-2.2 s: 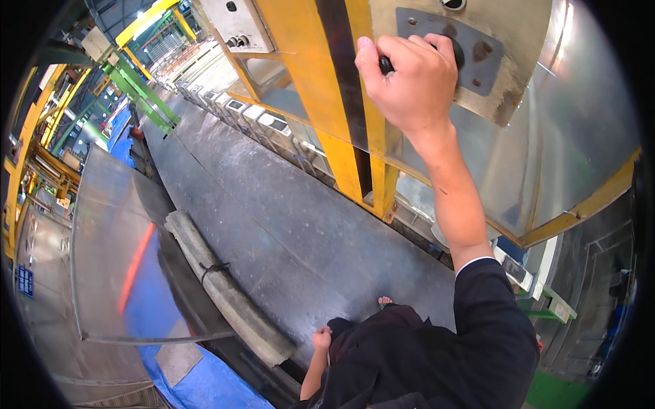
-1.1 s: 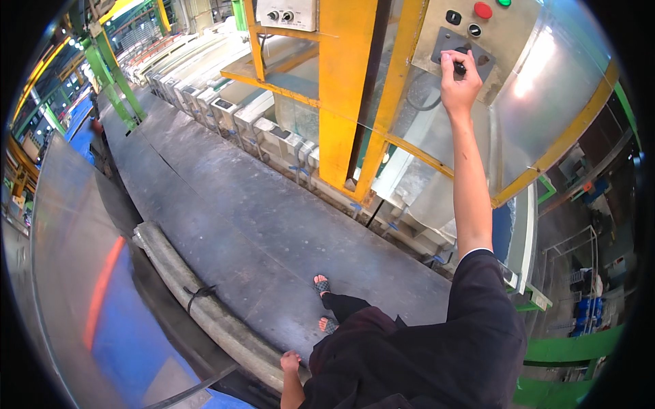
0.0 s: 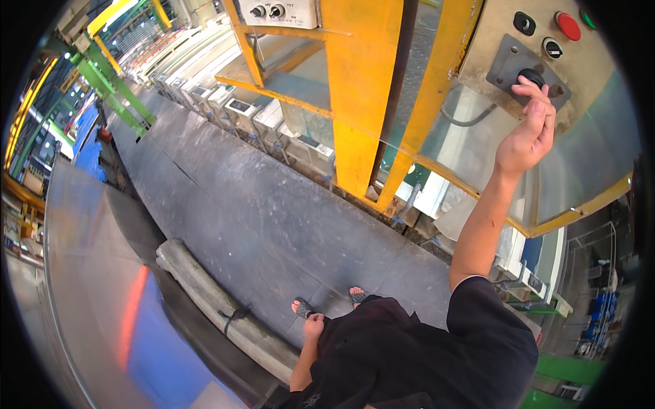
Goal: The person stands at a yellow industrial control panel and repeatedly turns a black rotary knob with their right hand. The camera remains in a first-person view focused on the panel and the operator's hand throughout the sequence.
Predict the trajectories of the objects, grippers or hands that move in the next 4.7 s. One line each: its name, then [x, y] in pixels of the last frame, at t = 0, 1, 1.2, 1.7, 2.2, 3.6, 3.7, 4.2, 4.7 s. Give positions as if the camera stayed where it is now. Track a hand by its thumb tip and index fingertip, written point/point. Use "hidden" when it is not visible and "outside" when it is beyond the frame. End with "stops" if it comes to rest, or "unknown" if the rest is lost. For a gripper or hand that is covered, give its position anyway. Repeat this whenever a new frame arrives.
black joystick control lever: [531, 85] [525, 86] [522, 88] [523, 85] [524, 88] [522, 106] stops
left hand: [322, 315]/[319, 316] [269, 293]/[270, 297] [286, 278]/[286, 278] [276, 289]/[275, 289] [278, 286]/[279, 288] stops
right hand: [539, 105]/[524, 105] [548, 109]/[526, 104] [543, 109]/[519, 102] [543, 106]/[521, 104] [526, 124]/[515, 113] [505, 123]/[518, 106] [506, 123]/[518, 107] stops

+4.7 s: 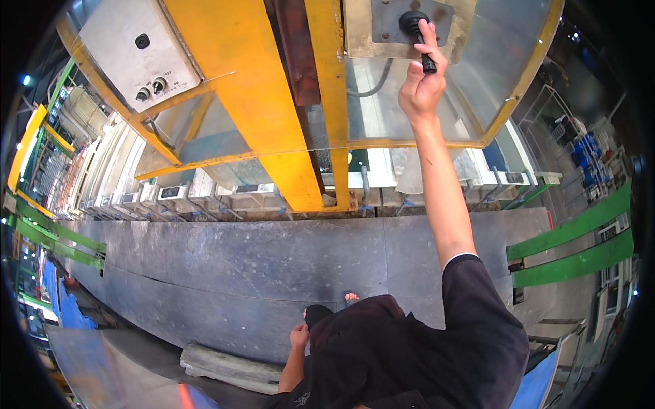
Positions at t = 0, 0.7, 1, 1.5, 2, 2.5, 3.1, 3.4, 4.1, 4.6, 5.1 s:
black joystick control lever: [421, 41] [420, 42] [421, 44] [428, 51] [436, 59] hidden hidden hidden [421, 68] hidden hidden
left hand: [307, 326]/[305, 327] [305, 327]/[302, 328] [307, 327]/[305, 328] [305, 328]/[303, 329] [303, 329]/[301, 330] [303, 325]/[301, 326] [302, 329]/[301, 329] [303, 335]/[302, 335] [304, 325]/[304, 324] [302, 324]/[301, 323] [367, 364]/[396, 366]
right hand: [418, 61]/[420, 45] [417, 56]/[420, 44] [415, 57]/[423, 47] [431, 36]/[434, 31] [428, 39]/[432, 34] [404, 32]/[415, 18] [419, 27]/[425, 22] [417, 31]/[424, 25] [411, 39]/[423, 38] [418, 15]/[431, 17] [396, 6]/[409, 21]

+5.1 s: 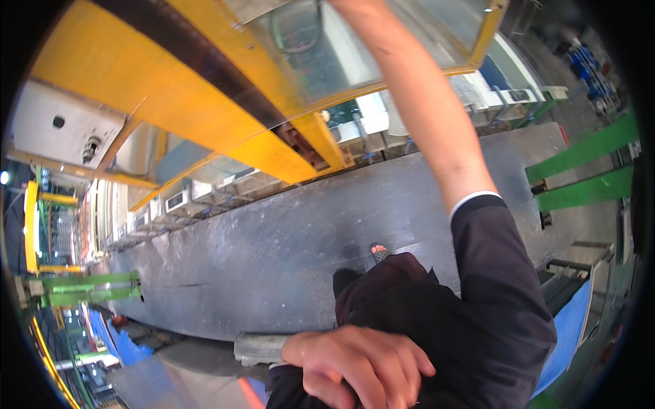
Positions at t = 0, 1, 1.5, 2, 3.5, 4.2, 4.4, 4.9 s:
left hand: [344, 398]/[380, 396] outside outside outside [330, 289]/[331, 288] [340, 299]/[340, 299] stops

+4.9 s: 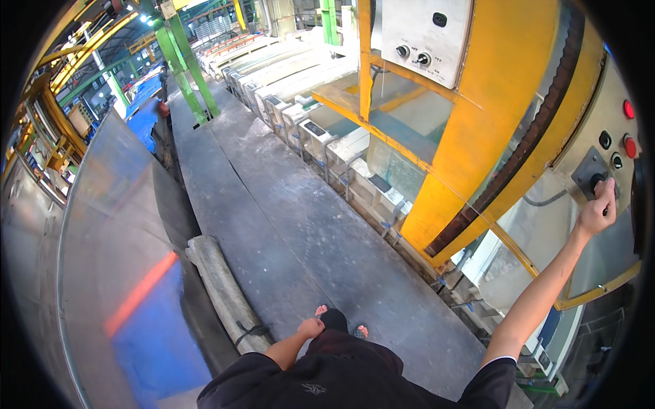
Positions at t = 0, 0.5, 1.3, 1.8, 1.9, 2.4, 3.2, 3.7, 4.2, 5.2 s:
right hand: [608, 183]/[606, 176] [607, 183]/[603, 176] [603, 201]/[605, 191] [602, 202]/[607, 192] [602, 203]/[609, 193] [609, 199]/[610, 195] [616, 199]/[616, 197] [617, 197]/[617, 198] [620, 190]/[619, 191] [622, 183]/[621, 183]

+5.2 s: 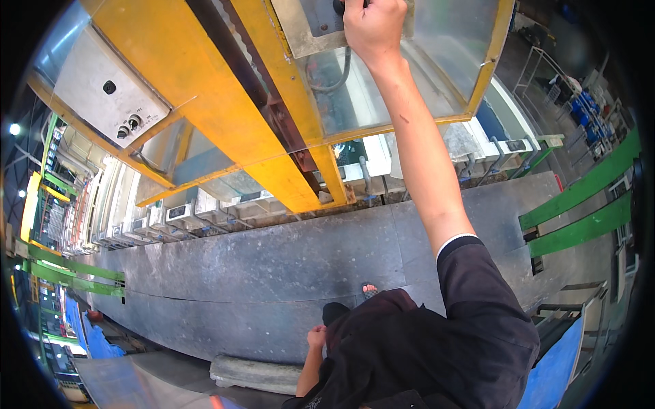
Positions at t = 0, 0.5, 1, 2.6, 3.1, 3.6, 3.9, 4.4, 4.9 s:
black joystick control lever: [346, 5] [348, 5] [348, 6] outside [361, 1] [353, 4] [356, 3] [354, 2] outside
left hand: [324, 327]/[322, 328] [326, 326]/[323, 327] [327, 327]/[324, 327] outside/[300, 402] [206, 362]/[203, 359] [345, 318]/[338, 315] [346, 315]/[339, 312] [333, 320]/[328, 320] [331, 326]/[327, 325]

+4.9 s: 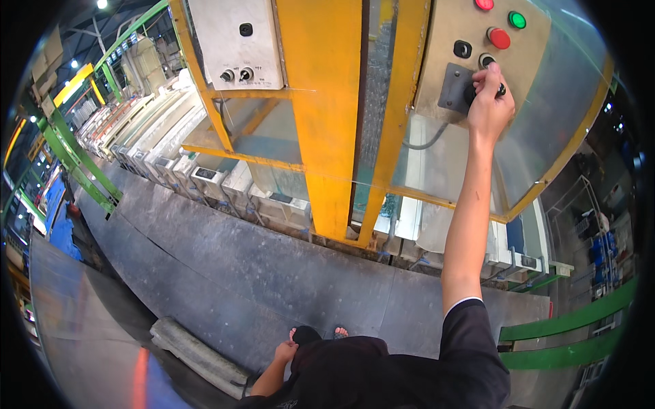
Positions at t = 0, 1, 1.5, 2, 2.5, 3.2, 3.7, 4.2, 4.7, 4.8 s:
black joystick control lever: [487, 91] [484, 106] stops
right hand: [495, 69]/[478, 82] [491, 93]/[478, 98] [491, 91]/[478, 105] [490, 90]/[479, 109] [490, 91]/[478, 97] [490, 94]/[481, 92] stops

